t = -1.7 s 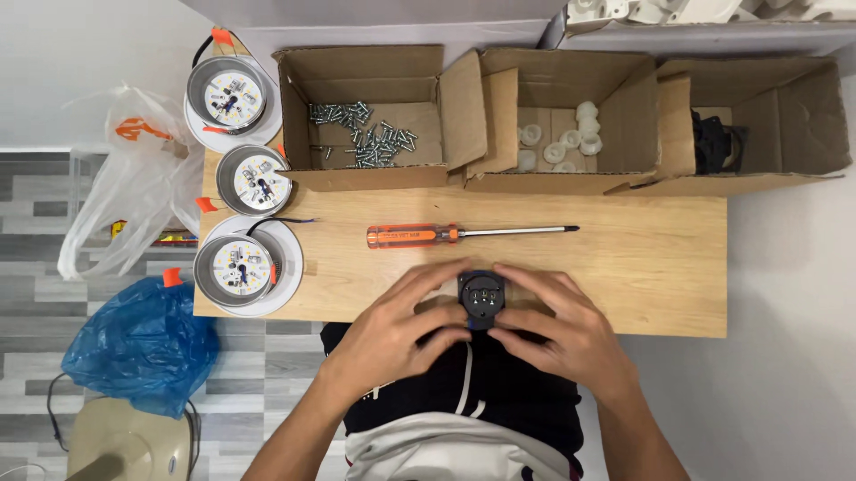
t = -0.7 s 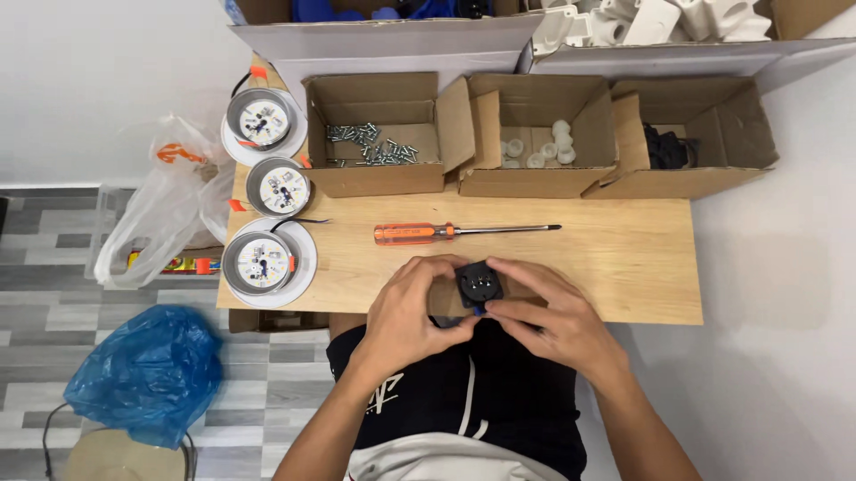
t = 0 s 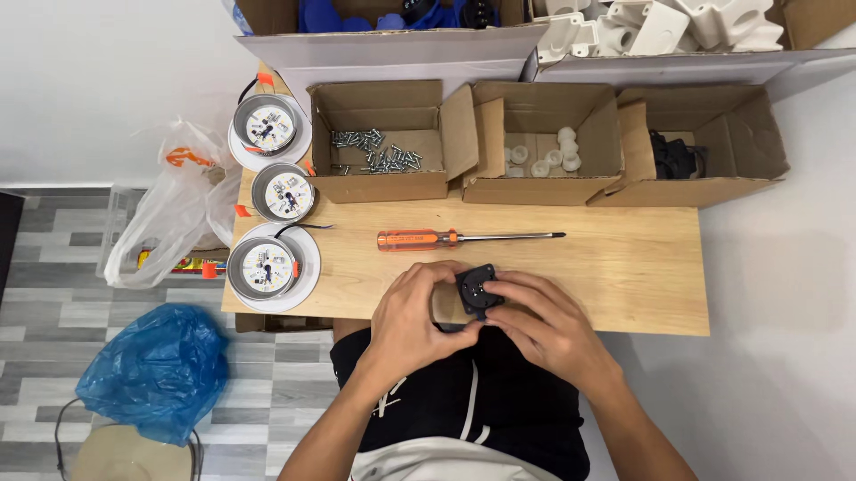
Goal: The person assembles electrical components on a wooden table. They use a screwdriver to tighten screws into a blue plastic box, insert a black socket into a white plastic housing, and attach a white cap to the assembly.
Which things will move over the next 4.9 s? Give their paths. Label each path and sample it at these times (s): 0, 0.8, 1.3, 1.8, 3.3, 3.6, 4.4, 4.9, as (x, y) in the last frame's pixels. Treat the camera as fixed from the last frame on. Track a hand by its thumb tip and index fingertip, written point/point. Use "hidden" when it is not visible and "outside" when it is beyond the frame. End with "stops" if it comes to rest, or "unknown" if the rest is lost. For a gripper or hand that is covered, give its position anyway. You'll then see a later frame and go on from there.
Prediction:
blue socket with black back: (479, 290) (487, 296) (484, 296) (483, 290) (487, 290) (502, 284) (525, 284) (460, 285)
white plastic housing: hidden outside outside outside (430, 289) (428, 286) (458, 296) (443, 305)
left hand: (478, 322)/(453, 282) (485, 320)/(467, 267) outside outside (420, 325)/(440, 259) (453, 321)/(415, 238) (495, 329)/(477, 275) (476, 313)/(463, 271)
right hand: (491, 315)/(488, 314) (502, 320)/(505, 285) (505, 301)/(509, 284) (504, 298)/(506, 279) (480, 322)/(481, 266) (497, 317)/(504, 252) (502, 311)/(556, 266) (480, 318)/(552, 249)

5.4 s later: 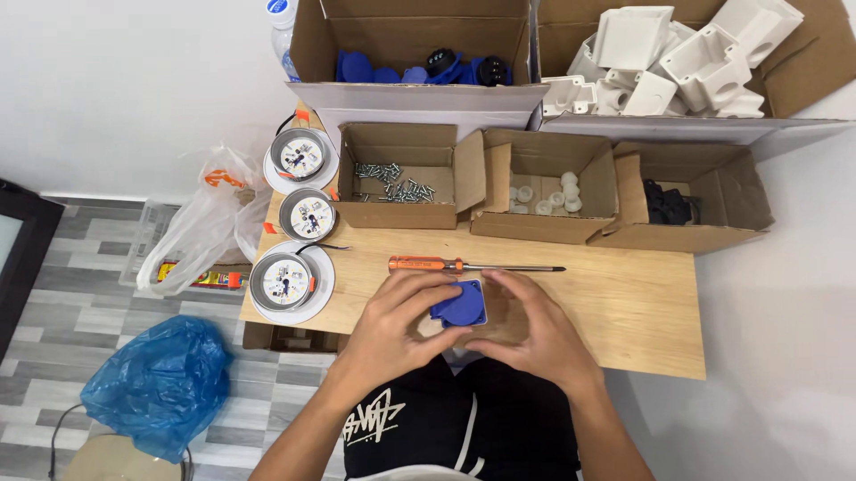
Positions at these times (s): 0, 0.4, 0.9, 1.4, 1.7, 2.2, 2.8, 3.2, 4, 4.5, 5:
blue socket with black back: (459, 305) (461, 304) (463, 307) (464, 305) (465, 305) (469, 306) (467, 319) (468, 317) (470, 312) (470, 307) (500, 284)
white plastic housing: (461, 313) (462, 312) (463, 314) (466, 312) (466, 313) (469, 314) (468, 326) (469, 324) (470, 319) (469, 315) (476, 298)
small white cap: hidden hidden hidden hidden hidden hidden hidden hidden hidden (509, 208) (418, 292)
left hand: (470, 326)/(464, 289) (472, 325)/(466, 288) (470, 332)/(467, 291) (469, 332)/(471, 302) (478, 334)/(472, 310) (479, 329)/(474, 312) (531, 263)/(534, 253) (567, 182)/(571, 184) (546, 197)/(551, 187) (516, 222)/(533, 199) (418, 300)/(412, 286)
right hand: (474, 344)/(498, 271) (473, 347)/(491, 274) (474, 335)/(482, 278) (474, 335)/(482, 280) (475, 334)/(483, 281) (473, 334)/(480, 282) (469, 338)/(471, 300) (471, 343)/(471, 296) (473, 340)/(471, 292) (478, 336)/(476, 289) (499, 320)/(510, 270)

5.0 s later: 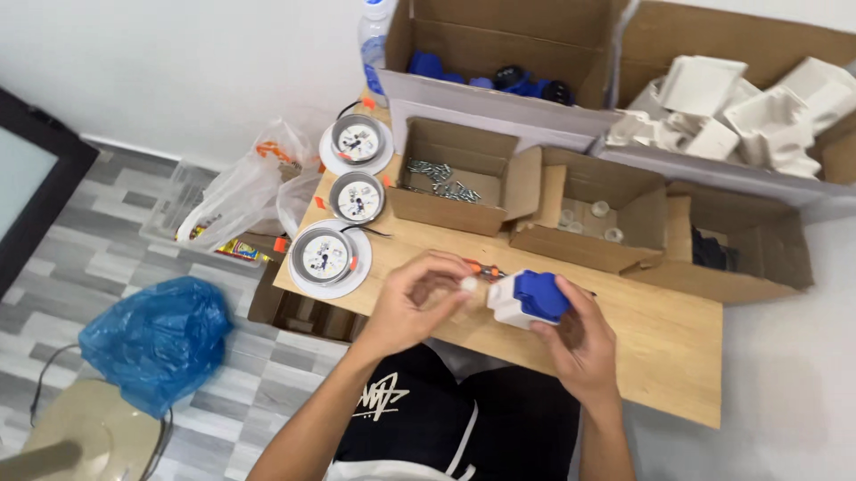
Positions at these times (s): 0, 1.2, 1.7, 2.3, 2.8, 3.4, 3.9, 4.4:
blue socket with black back: (539, 294) (526, 301) (523, 306) (526, 310) (523, 307) (530, 306) stops
white plastic housing: (512, 303) (499, 302) (496, 304) (499, 304) (496, 311) (503, 315) stops
small white cap: (468, 285) (481, 294) (480, 297) (483, 297) (481, 305) stops
left hand: (466, 292)/(463, 277) (481, 302)/(487, 288) (482, 307)/(483, 292) (485, 312)/(483, 289) (481, 315)/(481, 298) (484, 316)/(485, 299) (484, 328)/(482, 299) (478, 309)/(487, 297)
right hand: (532, 328)/(551, 282) (520, 330)/(540, 286) (516, 333)/(539, 292) (517, 336)/(542, 297) (519, 339)/(542, 294) (526, 337)/(549, 294) (525, 346)/(549, 300) (531, 343)/(555, 298)

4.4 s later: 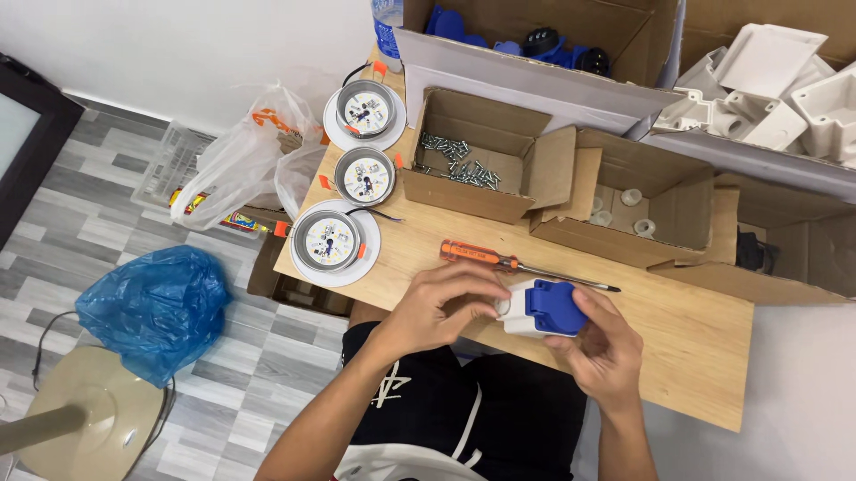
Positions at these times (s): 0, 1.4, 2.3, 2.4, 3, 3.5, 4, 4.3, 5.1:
blue socket with black back: (556, 306) (546, 310) (546, 312) (544, 312) (549, 299) (559, 295) (561, 296) (557, 295) (545, 287)
right hand: (549, 342)/(577, 297) (537, 341)/(570, 304) (538, 340)/(571, 306) (536, 342)/(569, 305) (554, 340)/(569, 287) (559, 337)/(581, 285) (559, 335)/(582, 284) (556, 334)/(579, 284) (546, 324)/(565, 276)

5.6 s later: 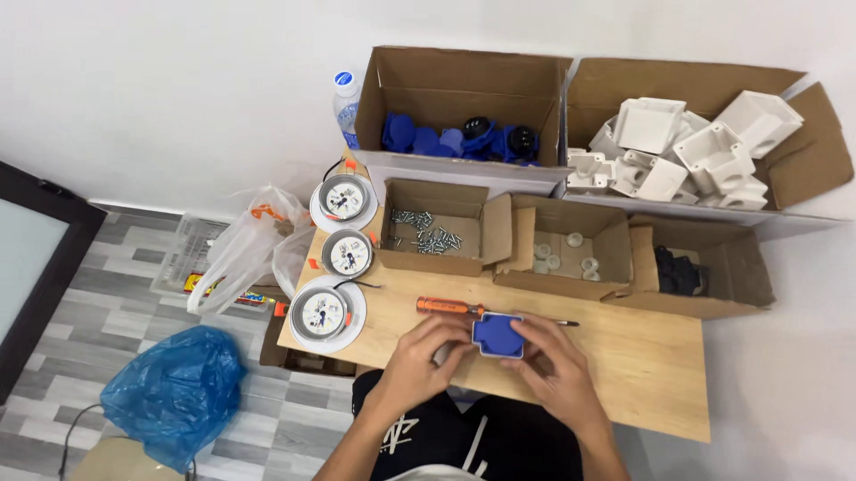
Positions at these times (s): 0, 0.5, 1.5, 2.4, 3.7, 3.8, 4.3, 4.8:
orange-handled screwdriver: (479, 310) (480, 307) (425, 205) (429, 198) (345, 223) (343, 225) (327, 232) (331, 263)
small silver screw: hidden hidden hidden hidden (470, 215) (469, 213) (457, 215) (466, 247)
left hand: (467, 340)/(469, 339) (445, 303)/(453, 283) (381, 203)/(356, 163) (413, 182)/(409, 159) (263, 232)/(224, 210) (256, 237)/(218, 214) (231, 248)/(201, 229) (235, 285)/(210, 266)
right hand: (505, 362)/(513, 322) (501, 364)/(504, 326) (502, 365)/(507, 330) (502, 366)/(506, 329) (466, 230)/(464, 198) (468, 227)/(461, 203) (463, 222)/(453, 206) (463, 259)/(460, 245)

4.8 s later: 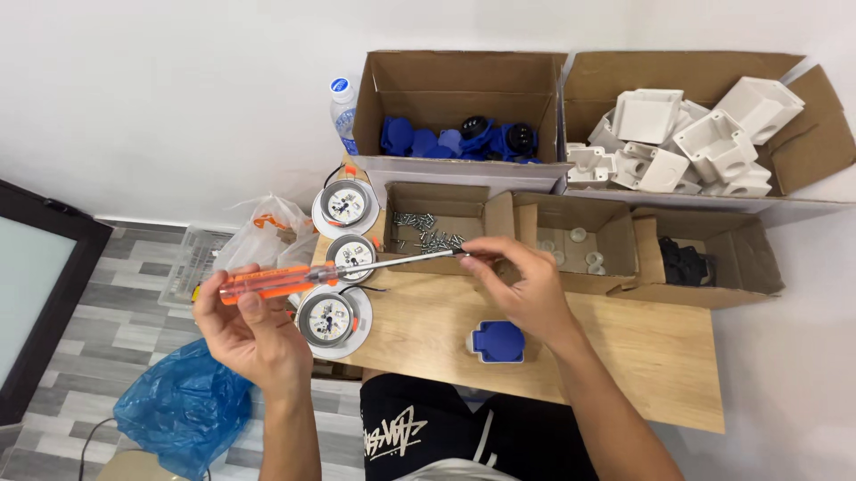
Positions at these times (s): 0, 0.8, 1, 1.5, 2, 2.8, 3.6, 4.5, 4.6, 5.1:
orange-handled screwdriver: (333, 273) (352, 305) (352, 305) (351, 316) (347, 318) (366, 317) (395, 323) (491, 345) (497, 345) (510, 341)
small silver screw: (467, 251) (494, 289) (496, 290) (496, 298) (489, 305) (501, 312) (533, 319) (532, 336) stops
left hand: (238, 300)/(213, 281) (270, 326)/(251, 309) (271, 326)/(252, 309) (270, 335)/(246, 317) (268, 337)/(246, 320) (298, 333)/(264, 310) (343, 342)/(244, 307) (469, 378)/(448, 335) (477, 378)/(464, 339) (512, 382)/(495, 337)
right hand: (464, 263)/(460, 250) (493, 299)/(490, 285) (494, 301)/(490, 286) (497, 304)/(489, 291) (489, 314)/(491, 303) (500, 319)/(502, 310) (542, 336)/(544, 298) (528, 330)/(530, 310) stops

